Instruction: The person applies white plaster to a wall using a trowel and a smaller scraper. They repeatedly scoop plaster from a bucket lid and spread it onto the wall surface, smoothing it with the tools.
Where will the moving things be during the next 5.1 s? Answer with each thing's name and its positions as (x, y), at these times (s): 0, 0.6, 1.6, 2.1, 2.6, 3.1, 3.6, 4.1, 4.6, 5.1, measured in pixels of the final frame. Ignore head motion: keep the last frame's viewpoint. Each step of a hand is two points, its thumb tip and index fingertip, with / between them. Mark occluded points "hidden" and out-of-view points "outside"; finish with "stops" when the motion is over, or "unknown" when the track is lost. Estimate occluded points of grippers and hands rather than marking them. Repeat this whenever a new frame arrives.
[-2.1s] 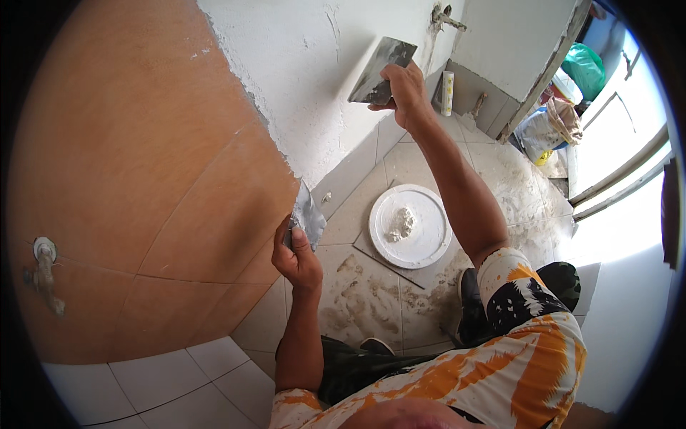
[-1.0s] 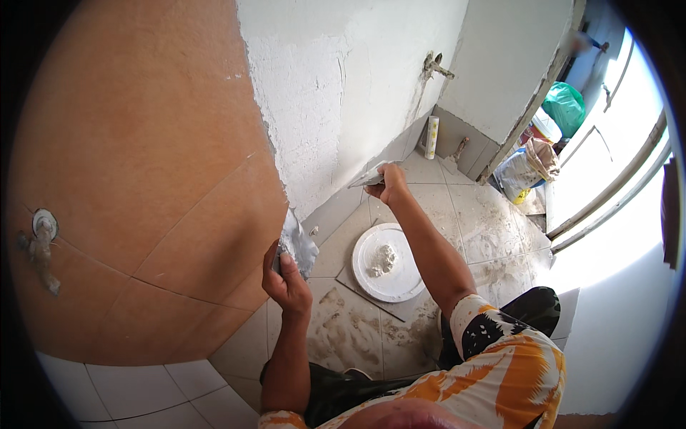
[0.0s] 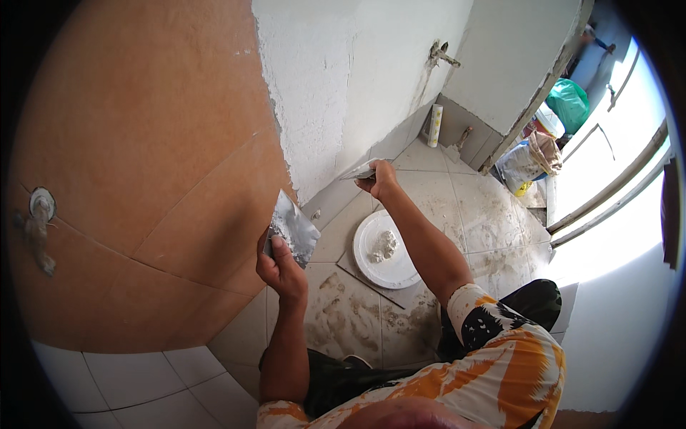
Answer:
steel plastering scraper: (361, 171) (348, 52) (363, 240) (415, 27) (393, 156) (405, 191) (405, 219) (399, 257) (407, 252) (428, 206)
steel plastering scraper: (292, 230) (304, 235) (313, 221) (304, 245) (306, 245) (333, 220) (300, 228) (302, 234) (311, 234) (364, 237)
left hand: (276, 239)/(275, 225) (274, 227)/(283, 215) (299, 229)/(307, 220) (283, 232)/(290, 219) (278, 232)/(285, 219) (323, 229)/(324, 217) (273, 220)/(287, 206) (272, 223)/(280, 211) (287, 225)/(297, 213) (338, 232)/(350, 223)
right hand: (373, 160)/(369, 159) (355, 78)/(343, 73) (376, 250)/(359, 228) (424, 44)/(424, 25) (394, 166)/(392, 151) (415, 189)/(398, 188) (415, 227)/(403, 221) (407, 262)/(396, 261) (412, 260)/(412, 262) (428, 221)/(421, 207)

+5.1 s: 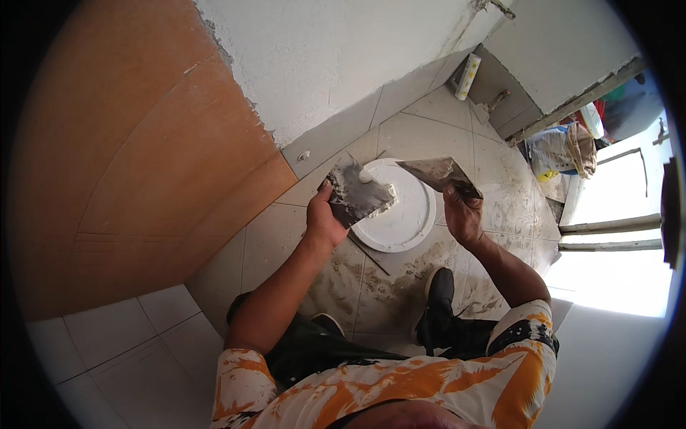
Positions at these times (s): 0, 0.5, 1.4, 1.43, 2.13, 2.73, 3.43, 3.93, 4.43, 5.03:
steel plastering scraper: (442, 175) (405, 165) (342, 95) (340, 91) (348, 122) (344, 118) (369, 122) (325, 156) (322, 159) (309, 169)
steel plastering scraper: (357, 192) (317, 173) (260, 179) (251, 185) (237, 176) (235, 178) (207, 195) stops
left hand: (326, 181)/(344, 171) (276, 171)/(290, 156) (250, 198)/(255, 174) (244, 201)/(249, 177) (227, 201)/(233, 171) (223, 202)/(231, 174) (187, 224)/(197, 203) (179, 223)/(196, 220) (182, 221)/(201, 221) (181, 221)/(194, 212)
right hand: (437, 194)/(432, 174) (405, 181)/(394, 170) (353, 93)/(347, 95) (352, 92)/(345, 93) (354, 117)/(352, 114) (349, 111)/(345, 109) (375, 126)/(368, 109) (338, 157)/(342, 114) (333, 161)/(334, 119) (323, 169)/(323, 125)

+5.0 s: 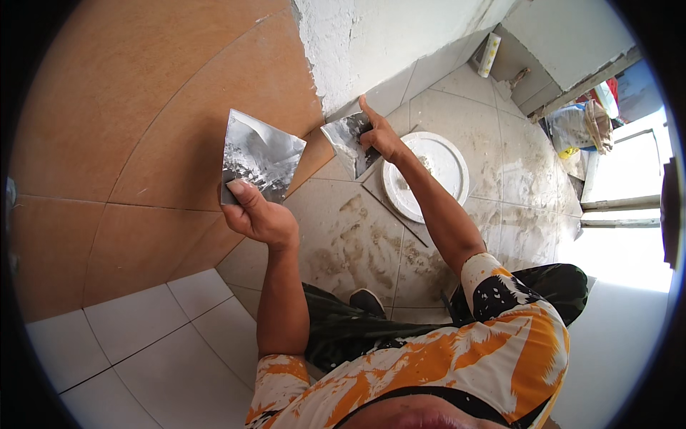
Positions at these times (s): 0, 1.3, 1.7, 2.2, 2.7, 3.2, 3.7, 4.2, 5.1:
steel plastering scraper: (350, 140) (397, 84) (359, 92) (278, 108) (301, 113) (286, 113) (295, 105) (269, 102) (386, 103)
steel plastering scraper: (259, 157) (345, 195) (334, 189) (297, 205) (309, 207) (303, 210) (309, 204) (293, 201) (260, 166)
left hand: (232, 183)/(244, 175) (300, 178)/(312, 141) (294, 182)/(307, 152) (256, 205)/(257, 163) (264, 208)/(268, 164) (251, 217)/(256, 169) (261, 211)/(267, 161) (246, 217)/(245, 166) (213, 176)/(223, 149)
right hand: (365, 140)/(362, 97) (420, 108)/(408, 86) (373, 125)/(358, 113) (419, 94)/(445, 80) (422, 78)/(445, 55) (374, 110)/(406, 86) (353, 130)/(381, 100) (334, 123)/(337, 81) (395, 101)/(393, 99)

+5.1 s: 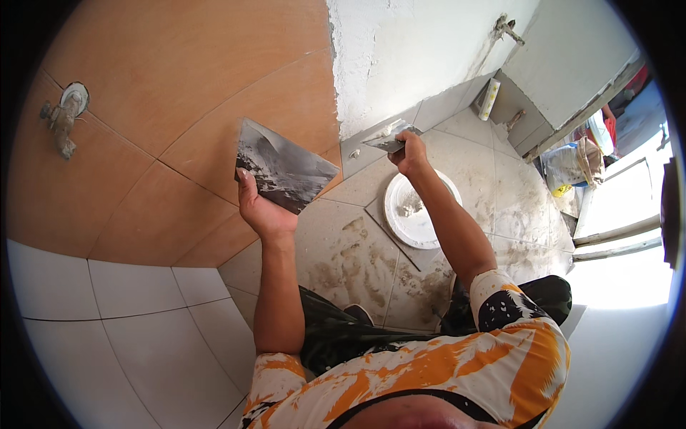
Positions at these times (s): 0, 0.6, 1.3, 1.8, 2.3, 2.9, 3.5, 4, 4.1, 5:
steel plastering scraper: (390, 136) outside (402, 161) (433, 215) (420, 224) (425, 228) (400, 164) (382, 197) (387, 189) (398, 194)
steel plastering scraper: (282, 167) (307, 169) (320, 169) (324, 175) (340, 174) (351, 178) (358, 166) (312, 170) (307, 170) (296, 173)
left hand: (243, 168)/(254, 149) (270, 161)/(286, 146) (274, 164)/(290, 144) (280, 164)/(296, 148) (302, 163)/(315, 148) (319, 168)/(332, 158) (336, 154)/(346, 145) (280, 156)/(293, 145) (275, 158)/(288, 146) (260, 164)/(276, 149)
right hand: (397, 135)/(396, 133) outside (412, 172)/(395, 158) (436, 223)/(423, 218) (433, 225)/(422, 222) (440, 232)/(432, 230) (411, 175)/(392, 160) (380, 181)/(386, 179) (382, 175)/(387, 172) (394, 180)/(394, 182)

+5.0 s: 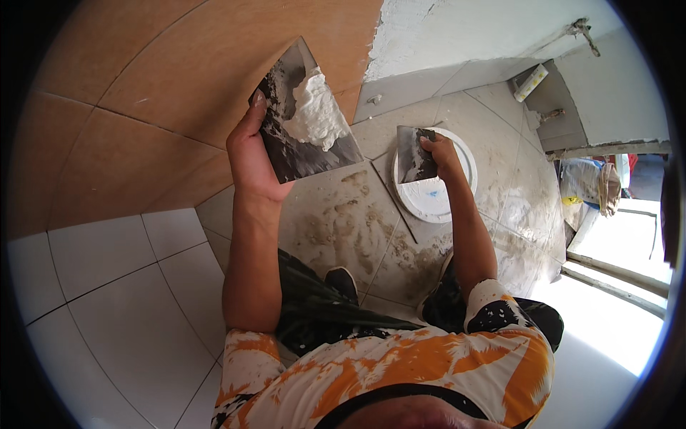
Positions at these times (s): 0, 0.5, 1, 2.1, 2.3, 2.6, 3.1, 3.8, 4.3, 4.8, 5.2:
steel plastering scraper: (416, 154) (362, 136) (405, 151) (353, 151) (340, 149) (338, 159) (344, 166) (397, 153) (479, 137) (435, 147) (604, 63)
steel plastering scraper: (305, 115) (308, 118) (292, 121) (286, 138) (283, 138) (269, 143) (274, 137) (333, 130) (347, 114) (350, 141) (303, 123)
left hand: (257, 96)/(282, 78) (256, 98)/(282, 78) (249, 100)/(276, 79) (236, 108)/(267, 91) (235, 103)/(271, 92) (216, 114)/(254, 109) (224, 108)/(259, 98) (291, 102)/(318, 88) (299, 87)/(323, 69) (329, 100)/(345, 92) (261, 100)/(285, 86)
right hand: (416, 138)/(414, 140) (371, 130)/(374, 130) (414, 146)/(413, 144) (346, 130)/(383, 113) (338, 128)/(380, 113) (337, 137)/(370, 122) (339, 144)/(355, 124) (427, 241)/(434, 216) (492, 157)/(489, 131) (461, 165)/(427, 169) (605, 92)/(601, 54)

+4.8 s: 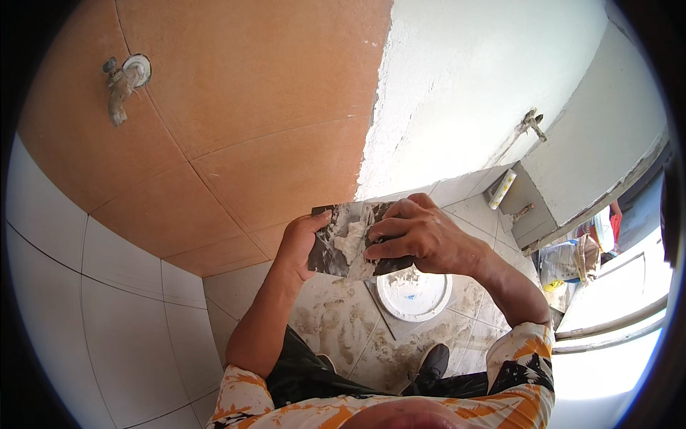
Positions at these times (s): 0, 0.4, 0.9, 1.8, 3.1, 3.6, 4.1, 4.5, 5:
steel plastering scraper: (386, 238) (488, 155) (430, 46) (407, 84) (409, 126) (422, 129) (411, 145) (395, 147) (381, 227)
steel plastering scraper: (338, 240) (308, 224) (331, 226) stops
left hand: (327, 211)/(337, 207) (285, 203)/(300, 198) (302, 205)/(315, 199) (307, 202)/(324, 198) (301, 203)/(322, 199) (297, 201)/(318, 195) (296, 201)/(318, 195) (295, 199)/(318, 194) (299, 200)/(313, 196)
right hand: (405, 249)/(380, 250) (494, 173)/(485, 149) (435, 73)/(417, 66) (412, 111)/(395, 103) (414, 148)/(402, 137) (423, 152)/(410, 144) (413, 167)/(402, 157) (405, 169)/(391, 162) (409, 243)/(382, 245)

